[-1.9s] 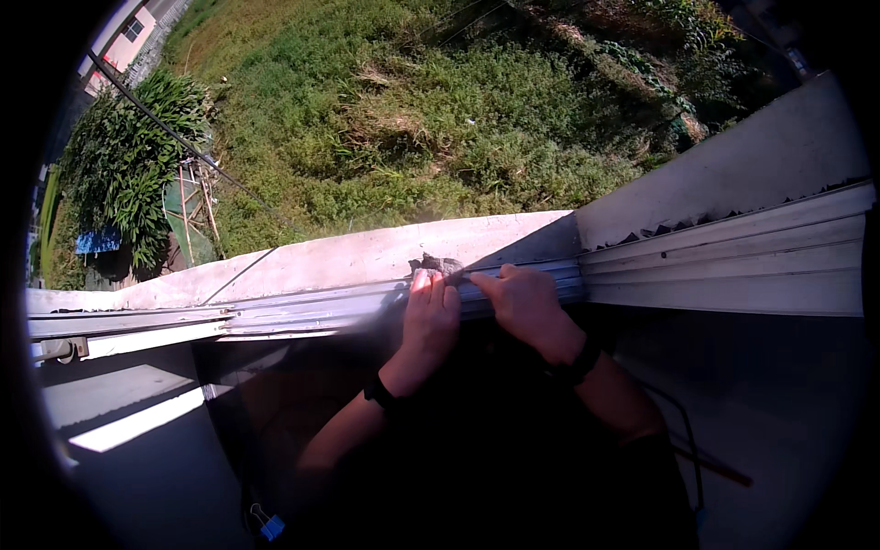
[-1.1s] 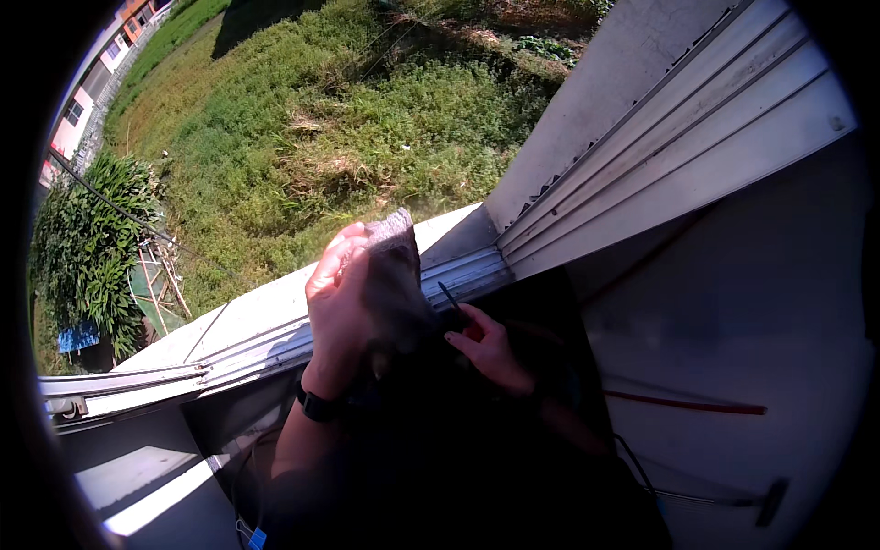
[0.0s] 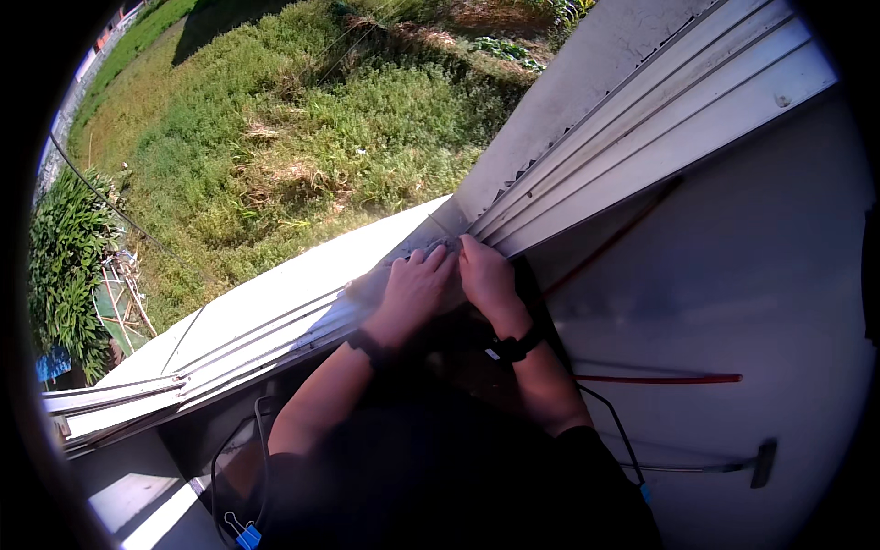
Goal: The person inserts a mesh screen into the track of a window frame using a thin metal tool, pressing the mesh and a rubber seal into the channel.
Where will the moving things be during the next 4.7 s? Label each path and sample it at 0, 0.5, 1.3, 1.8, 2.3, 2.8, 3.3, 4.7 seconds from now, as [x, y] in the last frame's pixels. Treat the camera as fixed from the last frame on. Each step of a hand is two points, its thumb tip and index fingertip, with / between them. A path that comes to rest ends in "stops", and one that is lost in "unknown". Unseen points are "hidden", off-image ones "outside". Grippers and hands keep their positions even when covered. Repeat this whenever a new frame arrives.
grey cloth: [392, 275] [400, 277] [343, 312] [305, 344] [220, 403] [203, 400] [223, 385] [479, 276]
red-handled screwdriver: [458, 241] [478, 256] [398, 266] [296, 321] [220, 386] hidden hidden [480, 266]
left hand: [442, 285]/[450, 255] [457, 269]/[455, 260] [393, 297]/[388, 295] [283, 342]/[279, 341] [206, 408]/[201, 402] [201, 403]/[189, 395] [218, 388]/[208, 384] [482, 275]/[476, 271]
right hand: [467, 256]/[464, 239] [489, 273]/[488, 268] [409, 263]/[405, 258] [303, 323]/[299, 318] [234, 389]/[223, 382] [219, 410]/[216, 402] [237, 398]/[233, 389] [494, 282]/[492, 280]

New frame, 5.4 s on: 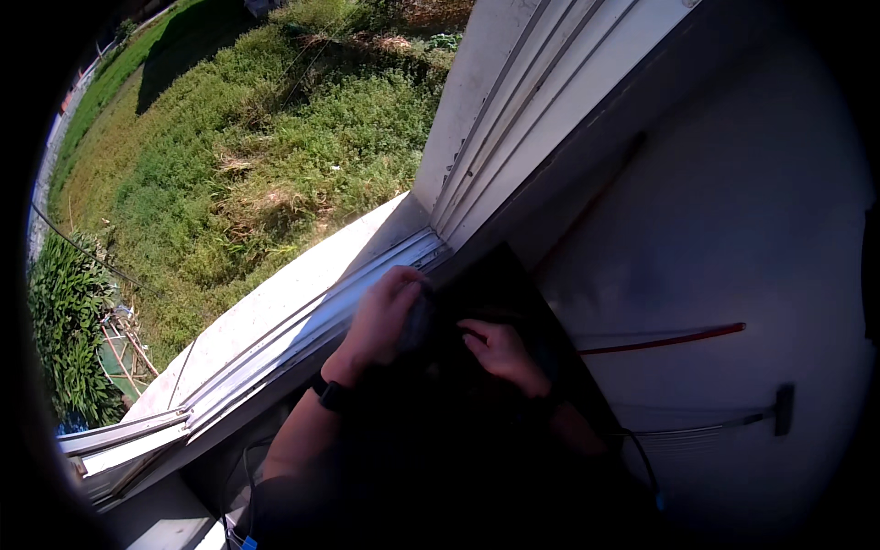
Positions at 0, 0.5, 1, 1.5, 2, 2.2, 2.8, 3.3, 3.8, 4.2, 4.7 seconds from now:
grey cloth: [418, 316] [409, 321] [421, 302] [443, 272] [436, 270] [423, 273] [358, 324] [436, 272] [405, 288] [359, 322] [340, 335]
red-handled screwdriver: [461, 329] [438, 337] [460, 310] [463, 268] [451, 253] [440, 259] [390, 292] [449, 248] [419, 253] [393, 279] [388, 294]
left hand: [415, 287]/[421, 281] [404, 309]/[413, 295] [403, 325]/[394, 307] [443, 305]/[431, 278] [429, 302]/[427, 287] [413, 311]/[412, 295] [345, 360]/[348, 336] [438, 310]/[436, 295] [400, 326]/[398, 320] [350, 357]/[349, 351] [348, 370]/[340, 359]
right hand: [465, 336]/[462, 321] [441, 346]/[434, 333] [459, 319]/[460, 301] [469, 282]/[470, 270] [458, 266]/[461, 269] [449, 273]/[452, 275] [399, 299]/[396, 294] [459, 252]/[464, 256] [429, 244]/[430, 244] [402, 269]/[403, 272] [397, 297]/[394, 292]

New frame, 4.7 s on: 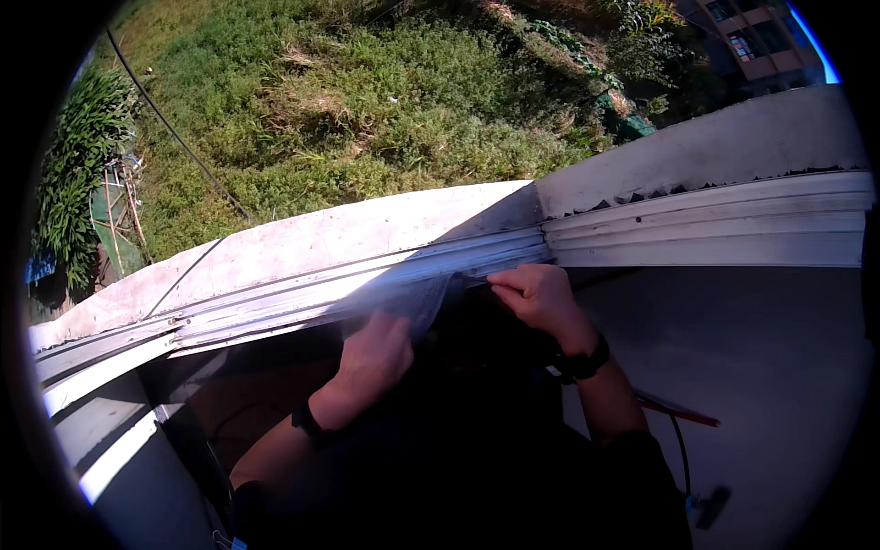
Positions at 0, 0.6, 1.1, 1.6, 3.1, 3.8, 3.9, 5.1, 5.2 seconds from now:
grey cloth: [415, 302] [434, 307] [462, 296] [445, 295] [388, 354] [434, 324] [439, 321] [529, 260] [529, 258]
red-handled screwdriver: [487, 280] [482, 283] [507, 270] [497, 273] [423, 331] [497, 294] [505, 290] [558, 271] [554, 264]
left hand: [410, 343]/[406, 329] [421, 345]/[423, 331] [451, 335]/[461, 321] [426, 331]/[428, 321] [384, 364]/[389, 357] [414, 329]/[425, 309] [406, 320]/[417, 298] [521, 283]/[524, 258] [523, 281]/[524, 259]
right hand: [497, 289]/[494, 282] [498, 293]/[493, 287] [520, 279]/[519, 278] [512, 282]/[509, 278] [437, 338]/[430, 330] [486, 321]/[485, 304] [500, 314]/[502, 298] [559, 293]/[563, 275] [557, 285]/[561, 276]

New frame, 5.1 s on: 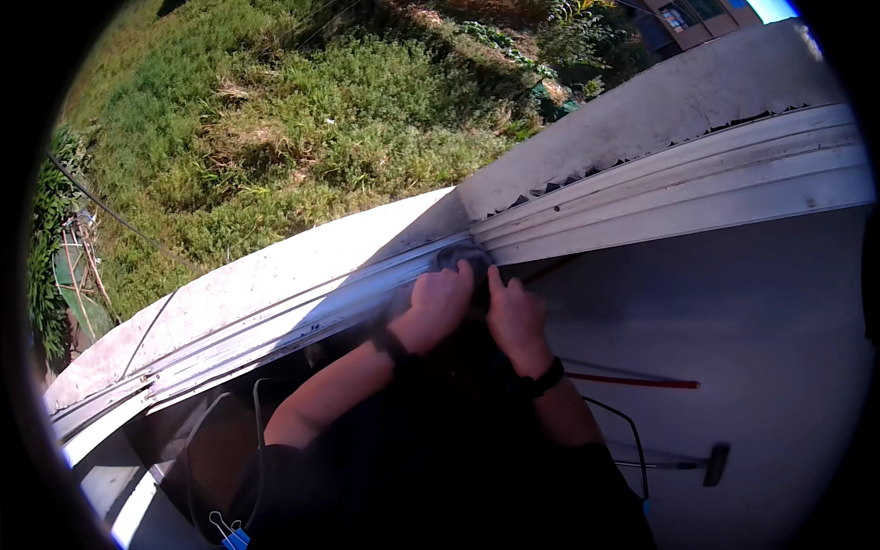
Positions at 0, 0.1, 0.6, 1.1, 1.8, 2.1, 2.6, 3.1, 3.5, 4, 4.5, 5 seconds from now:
grey cloth: [463, 265] [462, 263] [464, 261] [448, 272] [373, 307] [443, 281] [349, 317] [325, 331] [288, 351] [283, 406] [277, 403] [291, 377]
red-handled screwdriver: [492, 271] [487, 265] [492, 263] [471, 264] [416, 281] [467, 262] [396, 292] [342, 315] [301, 333] [333, 356] [306, 340] [290, 337]
left hand: [459, 289]/[458, 263] [460, 286]/[459, 264] [465, 291]/[461, 279] [452, 303]/[449, 298] [375, 345]/[376, 334] [450, 318]/[450, 306] [345, 353]/[344, 339] [303, 342]/[299, 340] [270, 354]/[272, 351] [255, 407]/[255, 401] [261, 394]/[250, 381] [272, 372]/[260, 350]
right hand: [497, 292]/[497, 275] [492, 285]/[495, 276] [503, 279]/[500, 271] [483, 281]/[485, 281] [433, 291]/[430, 285] [485, 269]/[479, 263] [420, 299]/[404, 294] [371, 317]/[349, 314] [321, 341]/[306, 335] [352, 362]/[341, 355] [331, 347]/[317, 339] [318, 338]/[300, 336]

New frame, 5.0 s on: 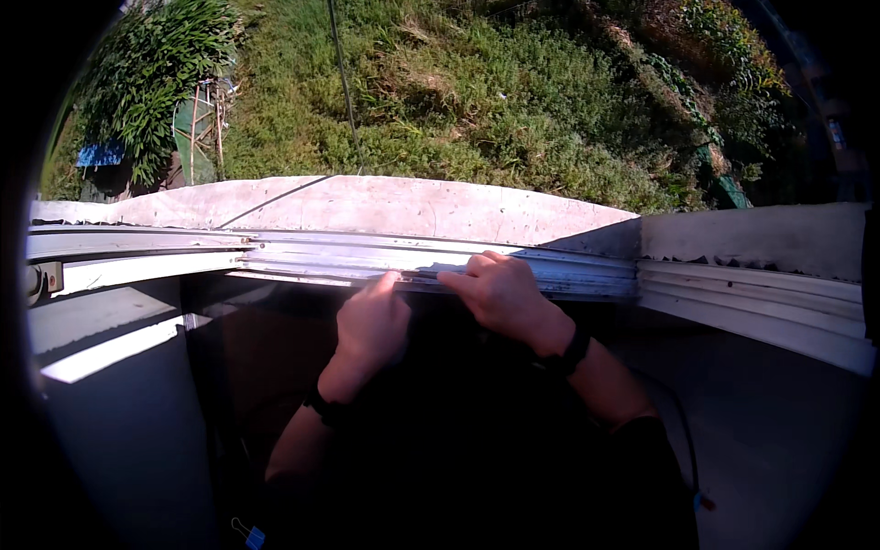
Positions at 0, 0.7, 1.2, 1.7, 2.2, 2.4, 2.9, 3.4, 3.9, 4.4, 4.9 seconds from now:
grey cloth: [413, 313] [394, 321] [409, 307] [402, 320] [390, 353] [391, 362] [447, 352] [566, 325] [561, 273] [569, 278] [544, 278]
red-handled screwdriver: [436, 276] [433, 306] [442, 282] [447, 307] [438, 314] [466, 312] [549, 303] [638, 270] [592, 236] [601, 263] [575, 248]
left hand: [396, 299]/[394, 273] [371, 327]/[373, 317] [394, 309]/[387, 279] [384, 331]/[389, 300] [363, 337]/[375, 331] [358, 348]/[369, 336] [382, 360]/[405, 339] [552, 325]/[569, 292] [537, 255]/[534, 252] [543, 255]/[540, 254] [500, 268]/[496, 266]
right hand: [464, 291]/[448, 280] [463, 320]/[443, 309] [473, 296]/[453, 282] [463, 325]/[456, 312] [439, 338]/[434, 312] [433, 332]/[431, 311] [532, 328]/[534, 321] [616, 278]/[618, 275] [592, 249]/[598, 245] [609, 270]/[607, 266] [584, 254]/[579, 250]

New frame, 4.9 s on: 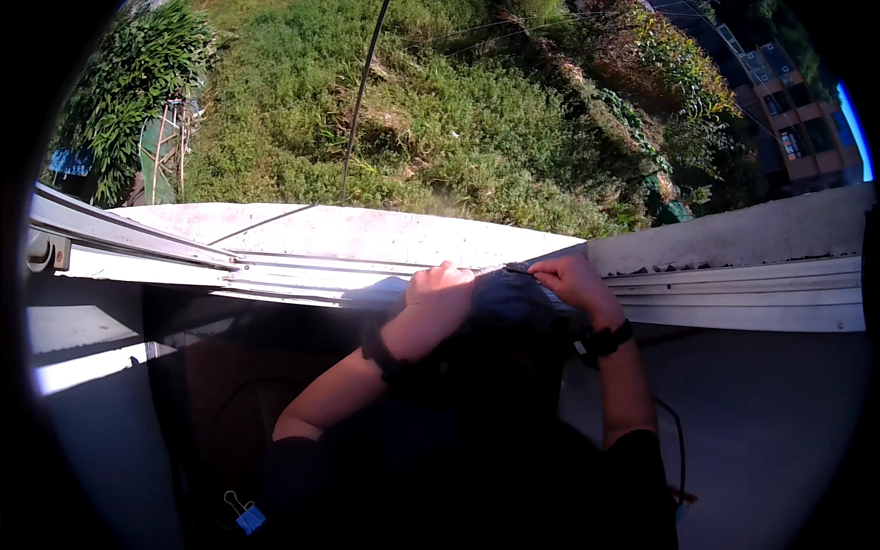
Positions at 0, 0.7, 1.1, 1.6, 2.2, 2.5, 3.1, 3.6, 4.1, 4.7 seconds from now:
grey cloth: [503, 297] [481, 290] [402, 290] [380, 284] [382, 282] [438, 283] [553, 296] [579, 281] stops
red-handled screwdriver: [529, 271] [513, 278] [448, 274] [422, 271] [397, 270] [454, 274] [569, 289] [591, 290] [588, 298] [583, 292]
left hand: [464, 290]/[461, 289] [438, 293]/[434, 294] [348, 272]/[341, 269] [334, 269]/[328, 269] [355, 287]/[353, 277] [413, 286]/[410, 284] [533, 303]/[527, 298] [573, 301]/[568, 298] [566, 291]/[562, 289] [566, 290]/[561, 289]
right hand: [537, 275]/[533, 272] [519, 279]/[515, 276] [460, 278]/[453, 273] [436, 276]/[431, 272] [410, 284]/[400, 276] [465, 285]/[462, 282] [574, 300]/[572, 298] [593, 304]/[593, 306] [585, 310]/[587, 309] [585, 305]/[584, 309]

